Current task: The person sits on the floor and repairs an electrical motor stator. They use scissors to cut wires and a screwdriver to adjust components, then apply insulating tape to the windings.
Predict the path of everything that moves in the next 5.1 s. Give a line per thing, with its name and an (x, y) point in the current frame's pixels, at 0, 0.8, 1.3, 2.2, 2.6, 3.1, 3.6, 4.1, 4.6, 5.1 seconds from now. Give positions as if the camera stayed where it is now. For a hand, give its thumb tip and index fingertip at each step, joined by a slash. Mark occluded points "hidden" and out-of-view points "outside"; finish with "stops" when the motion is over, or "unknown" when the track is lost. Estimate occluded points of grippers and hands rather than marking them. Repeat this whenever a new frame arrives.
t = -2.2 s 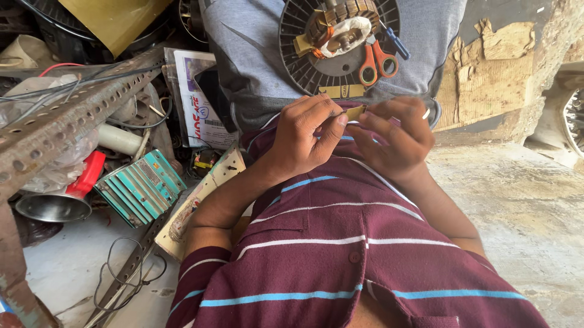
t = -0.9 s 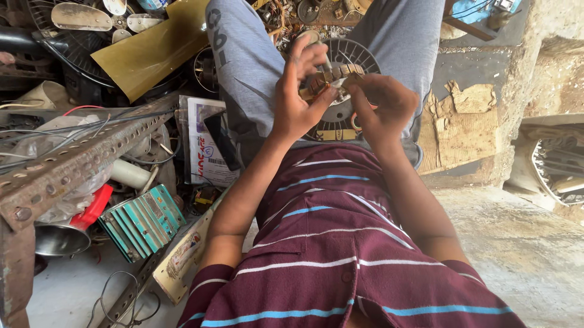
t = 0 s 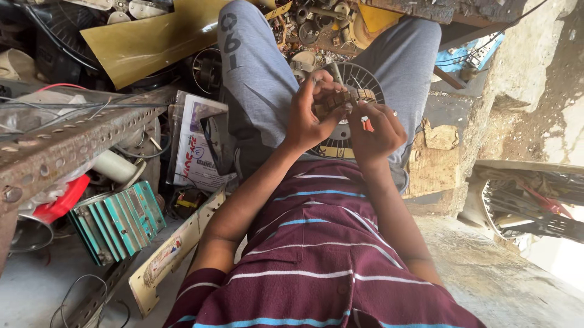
blue-handled screwdriver: (398, 120) (398, 120) (398, 120) (398, 120) (398, 120) (398, 120) (398, 120) (406, 130) (384, 140) (371, 129)
left hand: (345, 108)/(333, 78) (347, 100)/(361, 88) (343, 94)/(349, 92) (333, 82)/(325, 79) (333, 82)/(323, 79) (328, 86)/(319, 85) (327, 88)/(319, 86) (327, 87)/(319, 87) (330, 89)/(320, 88) (332, 92)/(320, 86)
right hand: (354, 106)/(360, 104) (350, 103)/(352, 100) (366, 122)/(379, 106) (338, 106)/(343, 101) (340, 105)/(349, 105) (342, 105)/(352, 108) (379, 120)/(387, 103) (407, 144)/(399, 134) (380, 153)/(380, 141) (351, 149)/(350, 129)

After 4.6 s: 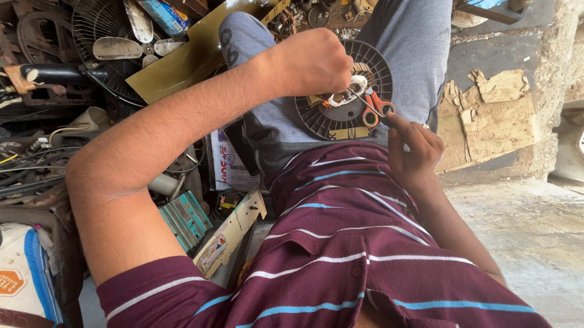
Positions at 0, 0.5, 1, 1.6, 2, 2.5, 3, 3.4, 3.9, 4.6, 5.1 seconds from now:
blue-handled screwdriver: (378, 113) (354, 106) (368, 121) (402, 66) (400, 60) (395, 58) (391, 56) (391, 57) (393, 57) (398, 52) (415, 76)
right hand: (395, 125)/(390, 114) (356, 128)/(351, 108) (370, 138)/(368, 128) (427, 42)/(406, 59) (412, 43)/(401, 56) (411, 41)/(401, 52) (408, 39)/(396, 54) (410, 40)/(399, 55) (411, 40)/(401, 51) (423, 33)/(403, 46) (441, 67)/(419, 73)

